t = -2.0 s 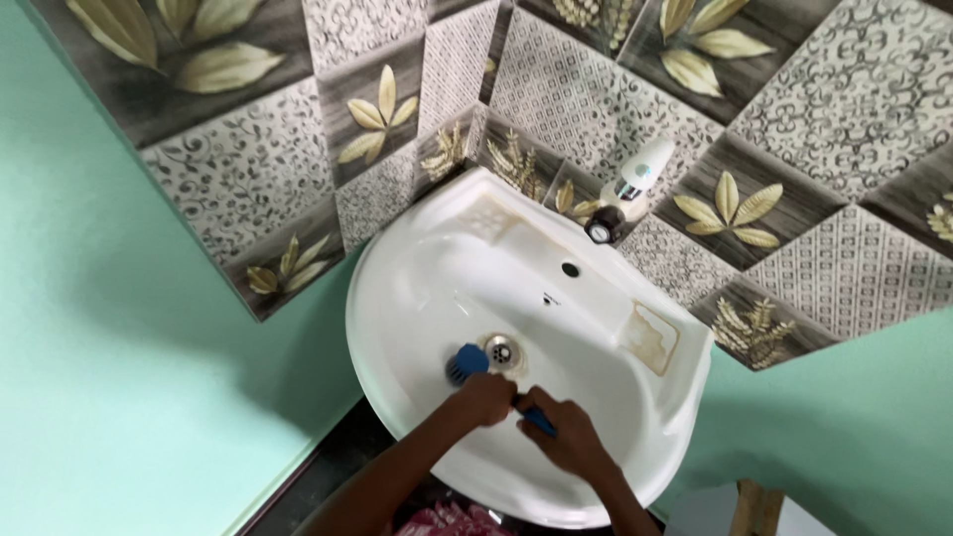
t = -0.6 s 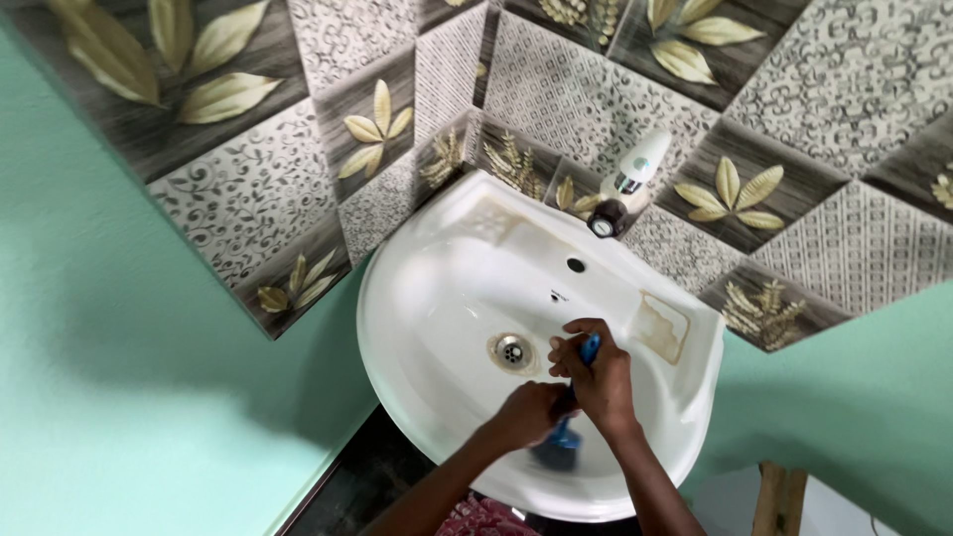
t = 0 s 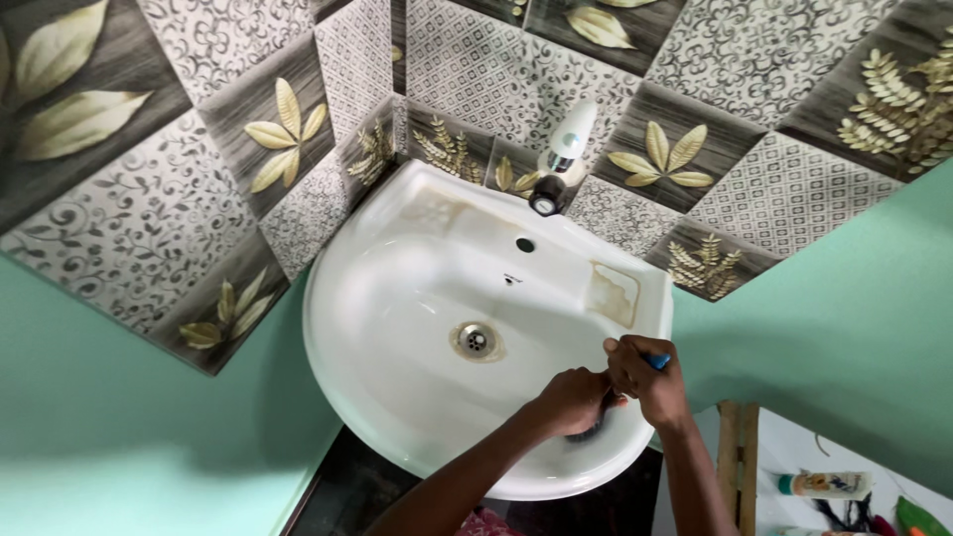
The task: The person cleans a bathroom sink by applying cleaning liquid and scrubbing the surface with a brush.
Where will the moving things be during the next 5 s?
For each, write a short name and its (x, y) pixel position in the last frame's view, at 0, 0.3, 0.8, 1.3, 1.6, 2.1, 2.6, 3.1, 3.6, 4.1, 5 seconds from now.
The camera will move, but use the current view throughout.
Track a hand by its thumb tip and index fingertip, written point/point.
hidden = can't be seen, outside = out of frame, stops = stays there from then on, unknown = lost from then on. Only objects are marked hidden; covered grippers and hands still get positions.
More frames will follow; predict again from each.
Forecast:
blue scrub brush: (614, 390) (585, 364) (604, 352) (593, 346) (584, 348) (577, 342) (550, 342) (530, 329) (591, 345) (656, 368) (545, 371)
left hand: (612, 399)/(602, 395) (585, 373)/(579, 368) (608, 357)/(592, 355) (593, 353)/(589, 345) (591, 350)/(587, 348) (580, 343)/(580, 343) (557, 341)/(554, 316) (540, 331)/(543, 325) (606, 347)/(593, 338) (664, 380)/(646, 364) (559, 378)/(541, 370)
right hand: (613, 345)/(624, 373) (606, 350)/(602, 360) (619, 342)/(633, 346) (597, 347)/(616, 340) (602, 356)/(605, 348) (595, 353)/(595, 343) (574, 360)/(563, 342) (552, 348)/(543, 332) (606, 339)/(609, 342) (672, 347)/(681, 359) (568, 345)/(574, 359)

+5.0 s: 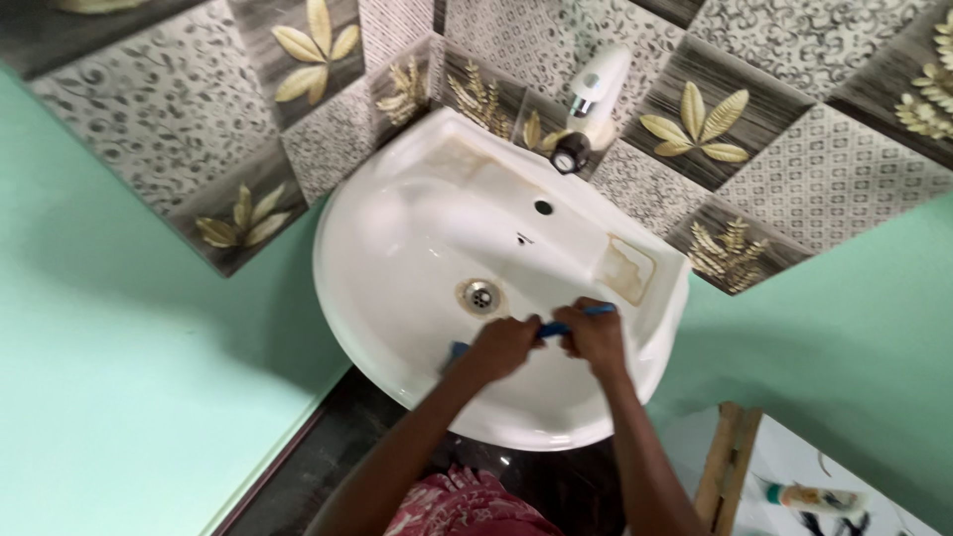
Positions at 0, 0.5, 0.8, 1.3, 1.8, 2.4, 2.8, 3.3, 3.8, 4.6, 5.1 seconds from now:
blue scrub brush: (532, 333) (454, 291) (462, 296) (526, 323) (489, 296) (447, 277) (432, 293) (418, 263) (428, 288) (447, 275) (457, 275)
left hand: (545, 343)/(530, 334) (458, 299)/(463, 290) (463, 302)/(469, 294) (530, 331)/(531, 319) (495, 301)/(496, 291) (453, 283)/(451, 286) (466, 326)/(464, 319) (439, 302)/(438, 294) (448, 310)/(454, 310) (463, 291)/(465, 288) (478, 304)/(480, 299)
right hand: (558, 309)/(562, 324) (482, 287)/(477, 295) (492, 285)/(488, 294) (546, 303)/(544, 316) (517, 275)/(517, 288) (488, 282)/(481, 279) (491, 316)/(486, 319) (444, 303)/(454, 300) (461, 314)/(467, 311) (455, 295)/(462, 281) (472, 312)/(468, 298)

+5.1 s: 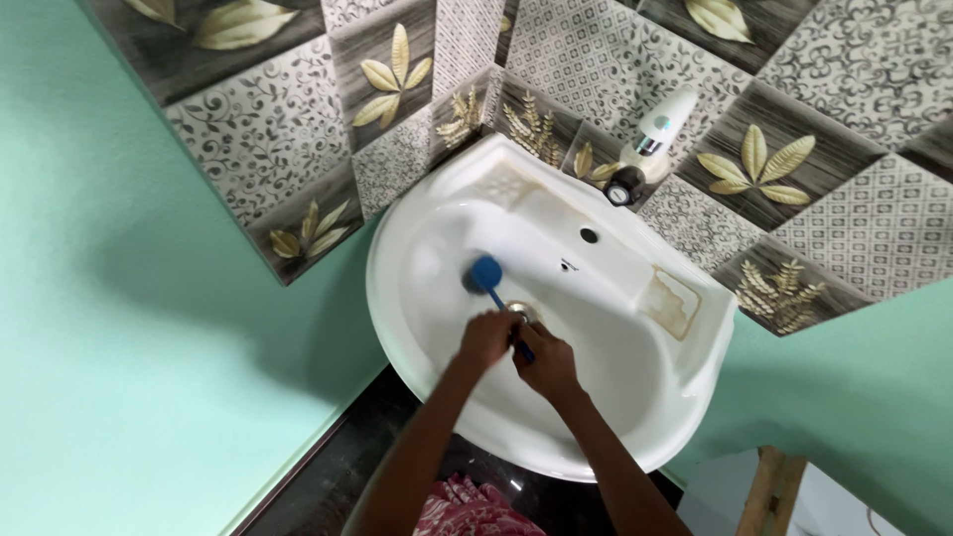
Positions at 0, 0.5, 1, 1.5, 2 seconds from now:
blue scrub brush: (503, 310) (556, 375) (556, 331) (586, 357) (576, 351)
left hand: (520, 339)/(522, 334) (566, 395)/(569, 394) (577, 354)/(571, 342) (603, 380)/(599, 377) (587, 370)/(586, 368)
right hand: (519, 348)/(516, 334) (577, 396)/(578, 393) (594, 366)/(574, 357) (625, 397)/(604, 376) (599, 376)/(594, 373)

